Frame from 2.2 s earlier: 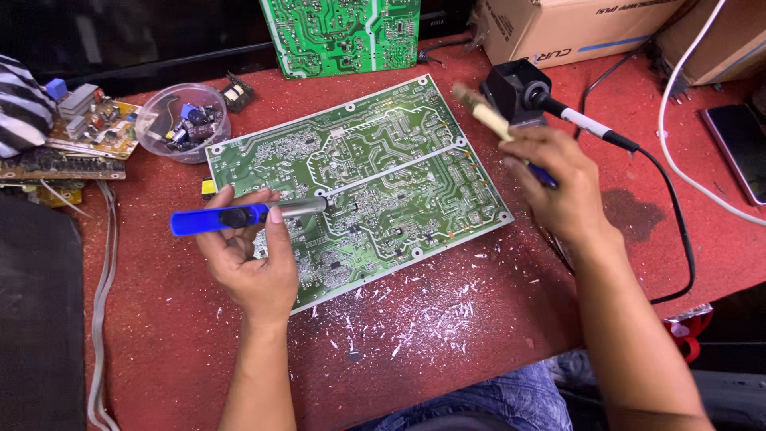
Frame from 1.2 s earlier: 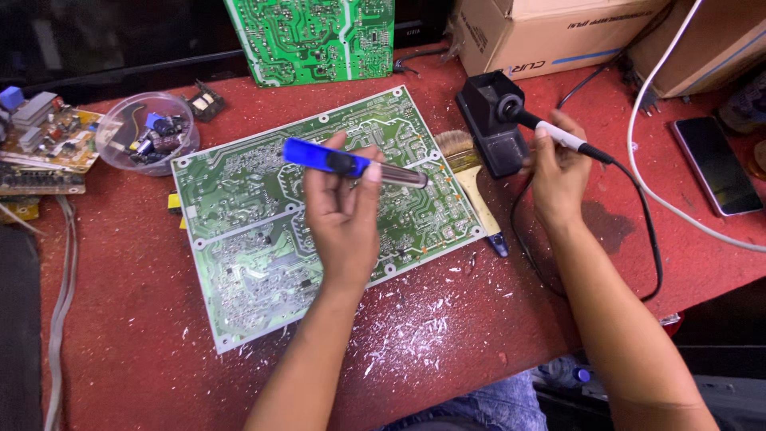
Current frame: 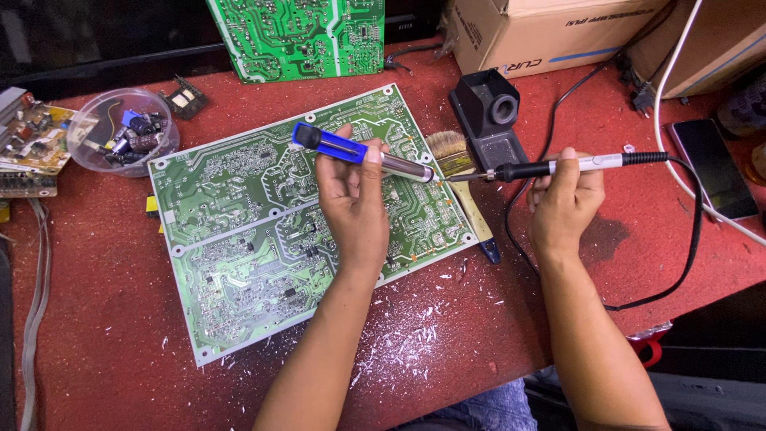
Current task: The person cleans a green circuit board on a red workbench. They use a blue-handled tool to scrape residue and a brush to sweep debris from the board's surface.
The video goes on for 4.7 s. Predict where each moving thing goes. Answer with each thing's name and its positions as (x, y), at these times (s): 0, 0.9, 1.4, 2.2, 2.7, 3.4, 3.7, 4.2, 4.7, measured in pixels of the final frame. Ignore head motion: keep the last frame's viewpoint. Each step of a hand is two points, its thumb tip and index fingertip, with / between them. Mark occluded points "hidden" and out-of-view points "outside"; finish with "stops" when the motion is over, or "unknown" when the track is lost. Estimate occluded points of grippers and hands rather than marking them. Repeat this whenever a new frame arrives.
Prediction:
blue desoldering pump: (363, 154) (254, 190) (277, 185) (226, 157) (230, 179) (365, 141) (382, 131) (389, 130) (393, 133)
soldering iron: (555, 166) (555, 167) (554, 168) (557, 169) (556, 170) (558, 175) (558, 177) (555, 184) (556, 191)
left hand: (374, 153)/(351, 132) (225, 168)/(201, 124) (212, 177)/(253, 129) (256, 167)/(244, 114) (184, 167)/(231, 134) (346, 131)/(375, 105) (365, 120)/(388, 98) (377, 121)/(393, 98) (382, 125)/(395, 102)
right hand: (574, 151)/(555, 161) (572, 155)/(562, 163) (571, 154)/(559, 164) (575, 157)/(558, 165) (574, 158)/(558, 165) (570, 163)/(551, 166) (564, 165)/(549, 170) (561, 170)/(549, 174) (554, 179)/(542, 181)

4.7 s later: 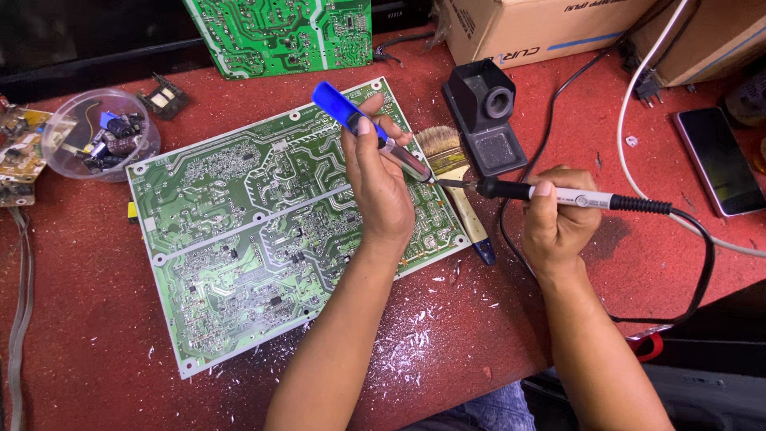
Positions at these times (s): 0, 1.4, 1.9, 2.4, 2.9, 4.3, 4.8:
blue desoldering pump: (376, 134) (88, 205) (225, 154) (356, 131) (372, 127) (388, 108) (233, 210)
soldering iron: (548, 194) (553, 181) (551, 181) (552, 181) (549, 187) (565, 186) (555, 182)
left hand: (363, 127)/(378, 100) (30, 194)/(7, 148) (188, 147)/(229, 111) (342, 121)/(365, 99) (360, 117)/(380, 97) (410, 127)/(411, 91) (169, 190)/(246, 173)
right hand: (548, 179)/(536, 180) (567, 169)/(553, 176) (565, 168)/(548, 174) (559, 169)/(542, 171) (555, 171)/(541, 175) (574, 173)/(559, 179) (563, 168)/(551, 174)

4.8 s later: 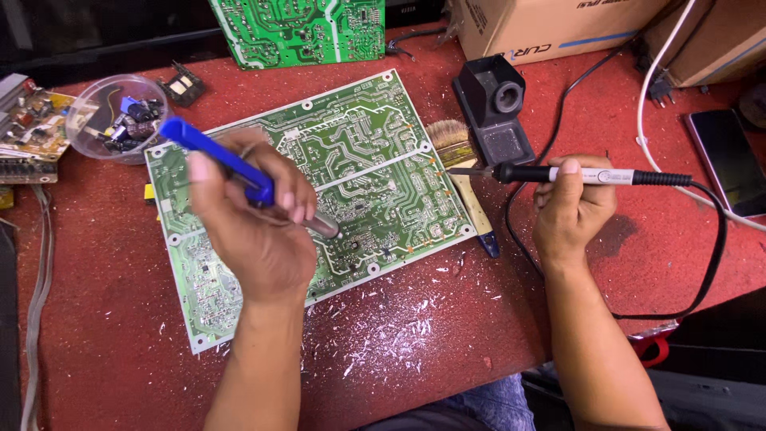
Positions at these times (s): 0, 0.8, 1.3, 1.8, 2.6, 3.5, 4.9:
blue desoldering pump: (255, 182) (344, 136) (383, 112) (399, 111) (322, 124) (280, 161) (225, 257)
left hand: (197, 159)/(267, 148) (323, 122)/(349, 101) (366, 99)/(391, 80) (396, 104)/(402, 78) (323, 128)/(345, 104) (268, 141)/(287, 128) (211, 255)/(228, 216)

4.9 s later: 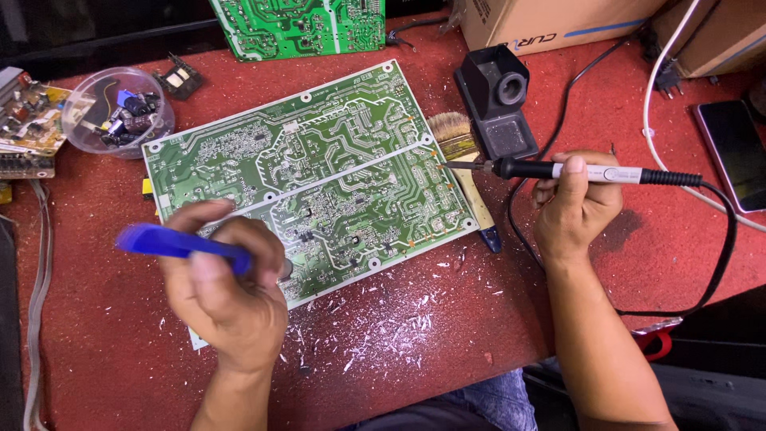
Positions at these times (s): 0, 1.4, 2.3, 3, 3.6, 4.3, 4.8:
blue desoldering pump: (221, 255) (365, 115) (371, 116) (373, 118) stops
soldering iron: (566, 171) (553, 175) (550, 179) (548, 186) (544, 192) (552, 187) (550, 186)
left hand: (206, 253)/(224, 213) (347, 104)/(379, 91) (353, 104)/(387, 93) (358, 109)/(390, 97) (363, 111)/(394, 100) stops
right hand: (579, 158)/(563, 164) (561, 161)/(543, 161) (546, 162)/(534, 163) (540, 176)/(529, 174) (537, 182)/(527, 179) (552, 177)/(538, 174) (549, 175)/(535, 172)

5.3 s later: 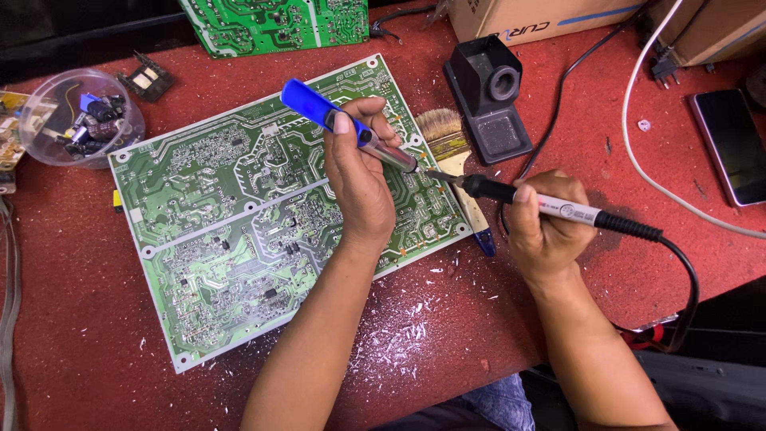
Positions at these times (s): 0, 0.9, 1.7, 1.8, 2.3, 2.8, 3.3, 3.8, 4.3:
blue desoldering pump: (356, 129) (351, 131) (353, 131) (353, 132) (345, 131) (344, 130) (343, 130) (415, 120) (311, 159)
soldering iron: (535, 201) (525, 212) (524, 209) (522, 212) (533, 192) (535, 187) (529, 192) (576, 176) (568, 182)
left hand: (340, 121)/(376, 105) (334, 124)/(374, 104) (335, 123)/(375, 103) (334, 124)/(374, 105) (354, 124)/(349, 96) (357, 121)/(340, 92) (354, 120)/(339, 91) (437, 131)/(434, 91) (235, 187)/(345, 182)
right hand: (525, 184)/(527, 188) (507, 199)/(509, 202) (503, 195)/(507, 205) (498, 198)/(504, 207) (518, 180)/(516, 183) (525, 174)/(520, 178) (516, 178)/(515, 183) (586, 160)/(571, 167) (570, 166)/(554, 171)

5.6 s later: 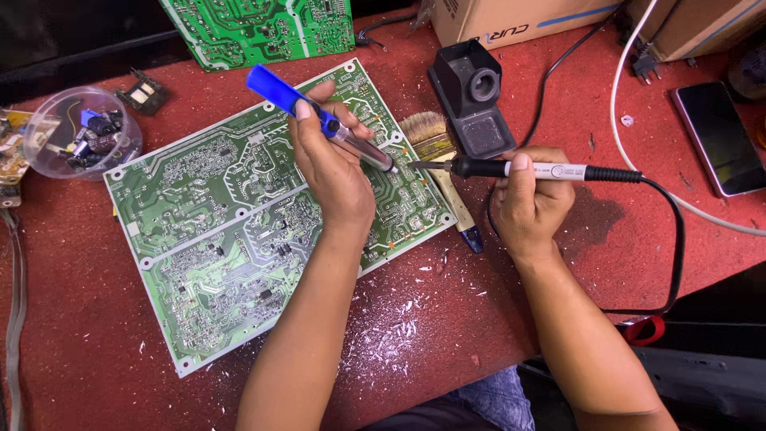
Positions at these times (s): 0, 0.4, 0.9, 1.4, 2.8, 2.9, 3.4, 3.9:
blue desoldering pump: (326, 122) (325, 123) (333, 116) (346, 113) outside outside (101, 301) (102, 286)
soldering iron: (523, 170) (523, 170) (513, 187) (519, 186) (504, 144) (491, 140) (486, 141) (499, 148)
left hand: (303, 111)/(327, 89) (301, 112)/(329, 90) (305, 105)/(337, 86) (327, 103)/(359, 84) outside outside (67, 281)/(56, 253) (40, 286)/(45, 256)
right hand: (529, 155)/(514, 155) (523, 157)/(507, 159) (508, 179)/(501, 178) (512, 177)/(505, 178) (527, 131)/(506, 140) (517, 126)/(495, 136) (513, 127)/(497, 140) (527, 134)/(505, 141)

